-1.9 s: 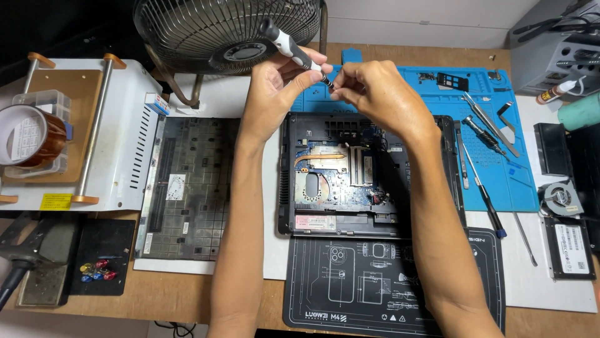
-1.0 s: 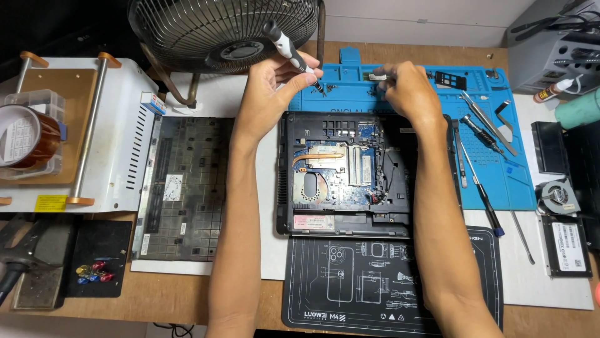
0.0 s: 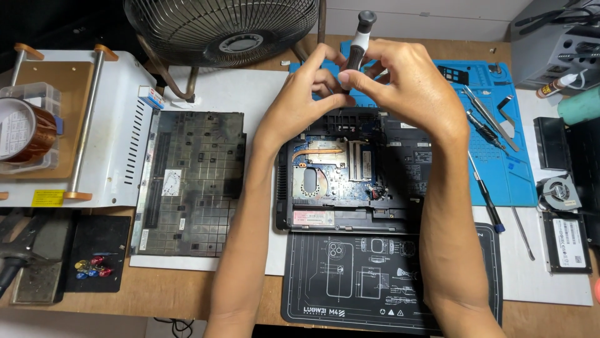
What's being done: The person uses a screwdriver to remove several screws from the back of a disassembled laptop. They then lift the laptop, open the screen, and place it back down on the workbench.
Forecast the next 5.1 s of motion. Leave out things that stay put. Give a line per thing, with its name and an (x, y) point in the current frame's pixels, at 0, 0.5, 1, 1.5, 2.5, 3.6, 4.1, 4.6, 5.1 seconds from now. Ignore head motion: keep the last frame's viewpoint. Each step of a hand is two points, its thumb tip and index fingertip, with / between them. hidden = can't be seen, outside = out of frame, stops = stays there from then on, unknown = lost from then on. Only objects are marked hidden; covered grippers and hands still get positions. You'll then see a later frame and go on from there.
black and white screwdriver: (357, 52) (410, 43) (444, 41) (480, 57) (434, 72) (348, 71) (365, 54) (476, 97) (492, 149)
left hand: (355, 100)/(345, 70) (369, 111)/(362, 115) (388, 149)/(379, 157) (345, 111)/(346, 108) (284, 104)/(290, 106) (284, 113)/(289, 111) (294, 112)/(292, 105) (300, 117)/(294, 106) (301, 118)/(296, 104)
right hand: (340, 74)/(352, 80) (396, 59)/(401, 67) (422, 52)/(431, 53) (441, 49)/(458, 75) (411, 84)/(448, 96) (340, 90)/(337, 74) (347, 69)/(353, 53) (467, 101)/(463, 84) (483, 152)/(492, 140)

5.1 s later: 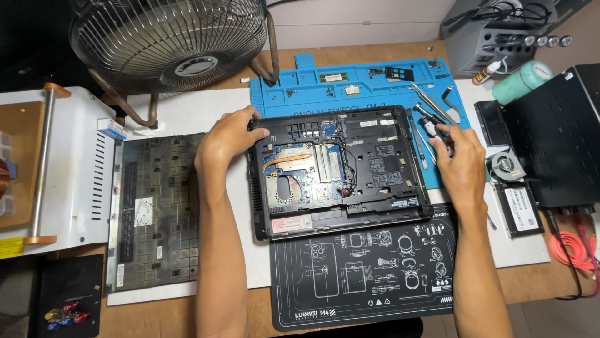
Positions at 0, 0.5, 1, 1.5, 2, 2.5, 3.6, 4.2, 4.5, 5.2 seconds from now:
black and white screwdriver: (435, 134) (414, 138) (457, 171) stops
partly disassembled laptop: (338, 172) (338, 172) (329, 167) (333, 170) (333, 169) (333, 163) (343, 116) (339, 127) (338, 132) (335, 130)
left hand: (263, 130)/(257, 118) (265, 127)/(253, 122) (262, 128)/(249, 121) (267, 157)/(241, 148) (254, 168)/(243, 164) (255, 168)/(238, 157) (241, 150)/(215, 135) (237, 154)/(198, 119) (238, 131)/(225, 98) (223, 75)/(231, 63)
right hand: (433, 139)/(439, 127) (420, 134)/(423, 122) (397, 143)/(399, 130) (401, 142)/(405, 131) (397, 144)/(405, 132) (403, 139)/(421, 126) (433, 121)/(466, 98) (461, 103)/(478, 80) (450, 85)/(446, 80) outside

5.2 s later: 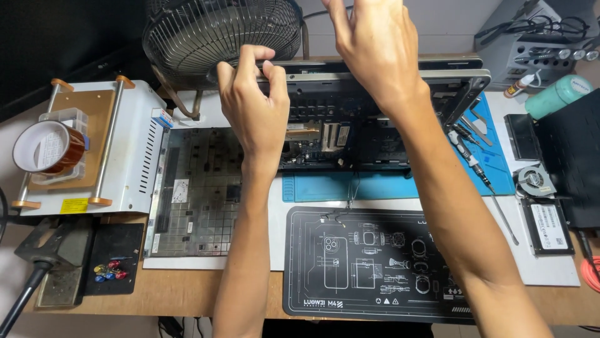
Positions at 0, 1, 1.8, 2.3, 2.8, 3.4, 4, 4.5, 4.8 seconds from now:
partly disassembled laptop: (356, 117) (352, 120) (355, 121) (355, 131) (365, 144) (356, 151) (350, 133) (345, 132) (343, 132)
left hand: (265, 69)/(272, 59) (265, 72)/(276, 70) (266, 74)/(277, 71) (262, 111)/(268, 111) (265, 145)/(285, 139) (258, 178)/(281, 172) (251, 143)/(264, 137) stops
right hand: outside/(350, 1) (332, 7)/(350, 13) (308, 32)/(326, 24) (359, 104)/(349, 84) (402, 116)/(392, 91) (377, 100)/(371, 25) (314, 71)/(341, 27) (321, 66)/(346, 23) (321, 60)/(351, 24)

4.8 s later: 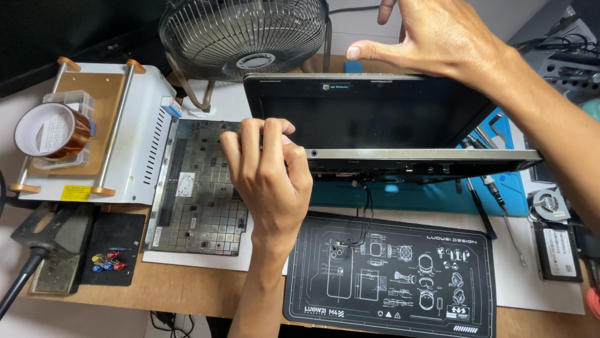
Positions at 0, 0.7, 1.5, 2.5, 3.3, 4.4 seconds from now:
partly disassembled laptop: (380, 139) (382, 142) (389, 137) (382, 182) (377, 205) (377, 166)
left hand: (277, 145)/(291, 137) (278, 149)/(293, 139) (342, 166)/(322, 156) (337, 247)/(314, 227) (312, 320)/(322, 316) (337, 195)/(312, 172)
right hand: (355, 57)/(390, 20) (388, 102)/(367, 37) (501, 100)/(485, 81) (504, 130)/(488, 126) (471, 98)/(459, 87) (443, 135)/(441, 120)

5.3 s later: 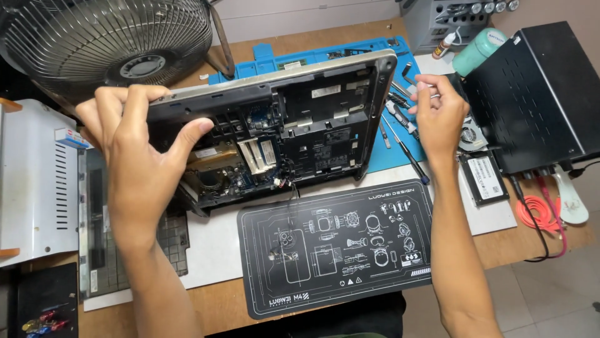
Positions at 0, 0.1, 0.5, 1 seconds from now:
left hand: (210, 121)/(169, 99) (208, 116)/(175, 93) (207, 119)/(221, 82) (222, 109)/(229, 69)
right hand: (423, 84)/(415, 80) (430, 84)/(423, 82) (443, 83)/(437, 80) (472, 85)/(464, 83)

